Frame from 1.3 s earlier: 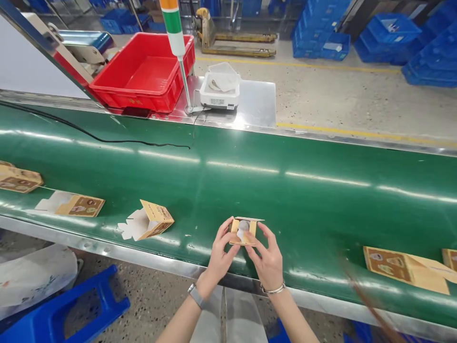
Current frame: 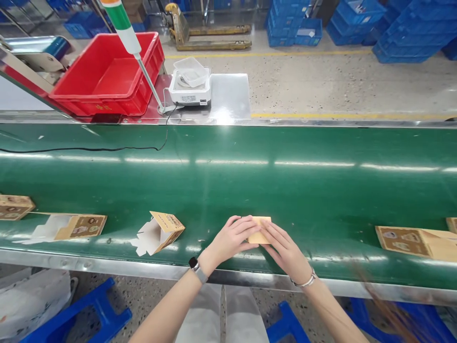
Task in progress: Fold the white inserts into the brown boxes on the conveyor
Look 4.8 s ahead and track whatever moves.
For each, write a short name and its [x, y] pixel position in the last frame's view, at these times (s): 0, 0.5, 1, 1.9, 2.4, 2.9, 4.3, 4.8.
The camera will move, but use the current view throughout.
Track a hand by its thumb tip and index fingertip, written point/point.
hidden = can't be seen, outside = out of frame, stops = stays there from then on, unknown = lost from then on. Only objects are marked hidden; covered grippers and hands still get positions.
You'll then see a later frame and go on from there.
brown box with white insert: [258, 230] [270, 232] [348, 250] stops
brown box with white insert: [160, 233] [160, 233] [183, 228] [219, 228] [239, 227] [255, 233] [328, 245] [328, 245]
brown box with white insert: [71, 227] [71, 227] [71, 227] [71, 227] [71, 227] [71, 227] [167, 245] [185, 244]
left hand: [258, 246]/[265, 228] [192, 270]/[174, 268] [211, 238]/[193, 219] [226, 221]/[222, 210] [245, 229]/[235, 209] [255, 244]/[260, 226] [190, 233]/[184, 221] [206, 237]/[202, 219]
right hand: [263, 244]/[260, 229] [282, 249]/[275, 236] [212, 238]/[222, 213] [232, 224]/[239, 214] [246, 224]/[255, 210] [258, 240]/[255, 223] [199, 233]/[208, 224] [209, 234]/[214, 220]

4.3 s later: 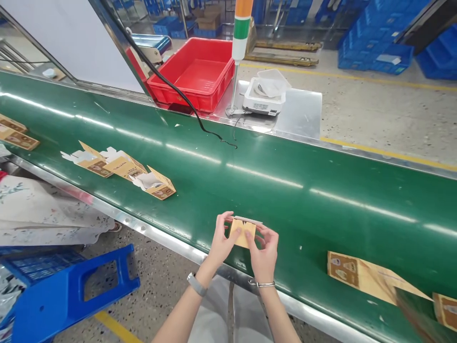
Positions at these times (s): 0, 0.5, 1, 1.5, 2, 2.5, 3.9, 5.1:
brown box with white insert: [244, 233] [262, 239] [287, 250] [306, 255] [341, 265] [374, 275] outside outside
brown box with white insert: [156, 185] [156, 185] [156, 185] [156, 185] [156, 185] [156, 185] [156, 185] [304, 228]
left hand: [240, 228]/[234, 215] [256, 238]/[253, 220] [269, 264]/[275, 235] [285, 241]/[283, 239] [305, 249]/[300, 240] [322, 250]/[314, 238] [236, 239]/[218, 219] [277, 224]/[266, 212]
right hand: [250, 232]/[258, 227] [259, 236]/[263, 225] [273, 256]/[280, 233] [290, 246]/[287, 237] [313, 252]/[303, 242] [329, 259]/[315, 242] [337, 319]/[355, 306] [285, 228]/[295, 216]

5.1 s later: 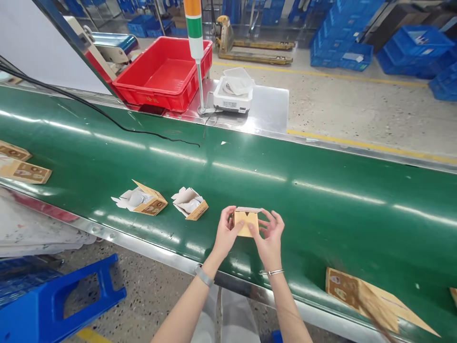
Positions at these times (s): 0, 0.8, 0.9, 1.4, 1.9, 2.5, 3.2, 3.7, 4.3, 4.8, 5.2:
brown box with white insert: [246, 223] [262, 233] [264, 234] [274, 233] [286, 237] outside stops
brown box with white insert: [191, 203] [191, 203] [191, 203] [191, 203] [191, 203] [264, 228] [283, 237] [302, 241] [350, 256] [374, 261] [410, 268]
brown box with white insert: [143, 200] [143, 200] [143, 200] [143, 200] [143, 200] [143, 200] [143, 200] [143, 200] [143, 200] [143, 200] [269, 237]
left hand: [244, 220]/[236, 210] [272, 248]/[267, 219] [274, 249]/[271, 225] [282, 259]/[285, 252] [217, 240]/[216, 231] [256, 248]/[250, 222] [271, 248]/[272, 243] [291, 232]/[287, 226] [303, 264]/[314, 238] [298, 285]/[314, 284] [262, 251]/[268, 235]
right hand: [251, 224]/[262, 211] [273, 245]/[280, 218] [276, 245]/[281, 222] [296, 253]/[286, 241] [284, 246]/[296, 233] [257, 244]/[273, 225] [278, 252]/[277, 238] [292, 238]/[293, 228] [309, 264]/[323, 242] [322, 276]/[343, 266] [267, 258]/[283, 243]

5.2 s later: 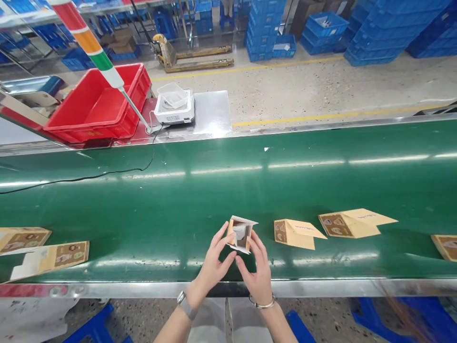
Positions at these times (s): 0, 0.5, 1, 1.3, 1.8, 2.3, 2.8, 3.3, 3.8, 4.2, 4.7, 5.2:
brown box with white insert: [296, 233] [296, 233] [296, 233] [296, 233] [296, 233] [296, 233] [445, 228] outside hidden hidden hidden hidden
brown box with white insert: [241, 234] [253, 233] [268, 232] [280, 234] [294, 235] [302, 233] [315, 229] [321, 228] [348, 242] hidden hidden hidden
brown box with white insert: [56, 258] [56, 258] [56, 258] [56, 258] [56, 258] [56, 258] [56, 258] [56, 258] [56, 258] [28, 337] [90, 303] [96, 315]
left hand: [233, 251]/[235, 233] [250, 233]/[244, 221] [264, 228]/[264, 222] [275, 244]/[269, 213] [284, 248]/[293, 227] [292, 246]/[303, 227] [297, 238]/[311, 222] [313, 242]/[327, 220] [199, 288]/[204, 286] [175, 275]/[172, 258] [183, 257]/[180, 245] [208, 281]/[189, 240]
right hand: [239, 256]/[247, 237] [262, 231]/[269, 222] [272, 229]/[273, 218] [277, 232]/[284, 217] [290, 247]/[289, 224] [296, 244]/[311, 223] [355, 220]/[346, 207] [366, 226]/[372, 204] [258, 280]/[253, 271] [183, 268]/[174, 254] [192, 255]/[200, 236] [203, 266]/[208, 231]

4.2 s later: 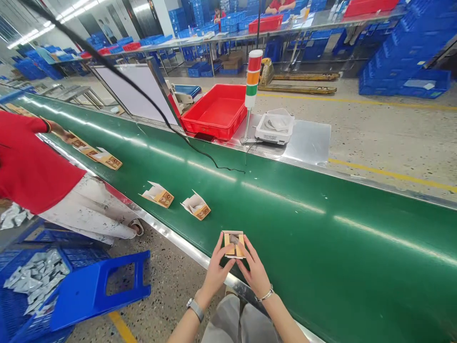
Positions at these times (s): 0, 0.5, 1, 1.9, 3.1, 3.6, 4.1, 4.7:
brown box with white insert: [234, 245] [240, 246] [250, 256] [271, 263] [321, 287] stops
brown box with white insert: [197, 206] [197, 206] [197, 206] [197, 206] [257, 234] [266, 241] [278, 251] [293, 265]
brown box with white insert: [158, 195] [158, 195] [158, 195] [158, 195] [158, 195] [158, 195] [158, 195] [224, 233]
left hand: [235, 258]/[234, 244] [245, 249]/[244, 237] [266, 284]/[256, 239] [223, 239]/[210, 220] [261, 236]/[263, 228] [263, 256]/[273, 252] [242, 255]/[246, 249] [230, 242]/[234, 243]
right hand: [240, 258]/[240, 242] [254, 252]/[261, 240] [264, 268]/[274, 242] [282, 292]/[292, 274] [265, 237]/[267, 229] [282, 262]/[273, 249] [289, 278]/[291, 260] [236, 247]/[234, 244]

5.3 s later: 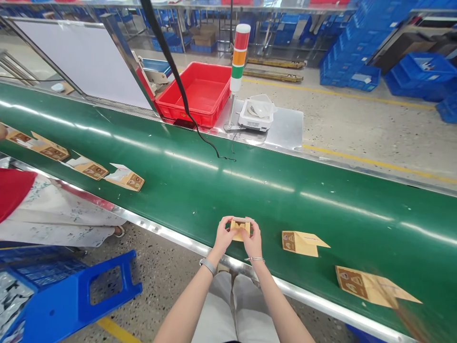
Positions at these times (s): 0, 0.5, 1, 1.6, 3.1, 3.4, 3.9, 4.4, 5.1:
brown box with white insert: [302, 243] [302, 243] [302, 243] [364, 255] [397, 265] stops
brown box with white insert: [240, 230] [250, 233] [264, 232] [285, 233] [318, 253] stops
brown box with white insert: [126, 178] [126, 178] [126, 178] [126, 178] [249, 217] [274, 216] [301, 219] [329, 215] [368, 217]
left hand: [237, 226]/[236, 218] [246, 243]/[252, 231] [251, 239]/[263, 236] [268, 240]/[282, 240] [254, 248]/[242, 221] [246, 241]/[258, 230] [259, 240]/[265, 229] [267, 239]/[274, 226] [290, 245]/[296, 243]
right hand: [243, 227]/[245, 218] [256, 244]/[250, 232] [284, 245]/[281, 230] [328, 254]/[330, 239] [246, 239]/[259, 224] [261, 244]/[269, 224] [267, 240]/[267, 227] [280, 245]/[293, 232] [298, 247]/[307, 234]

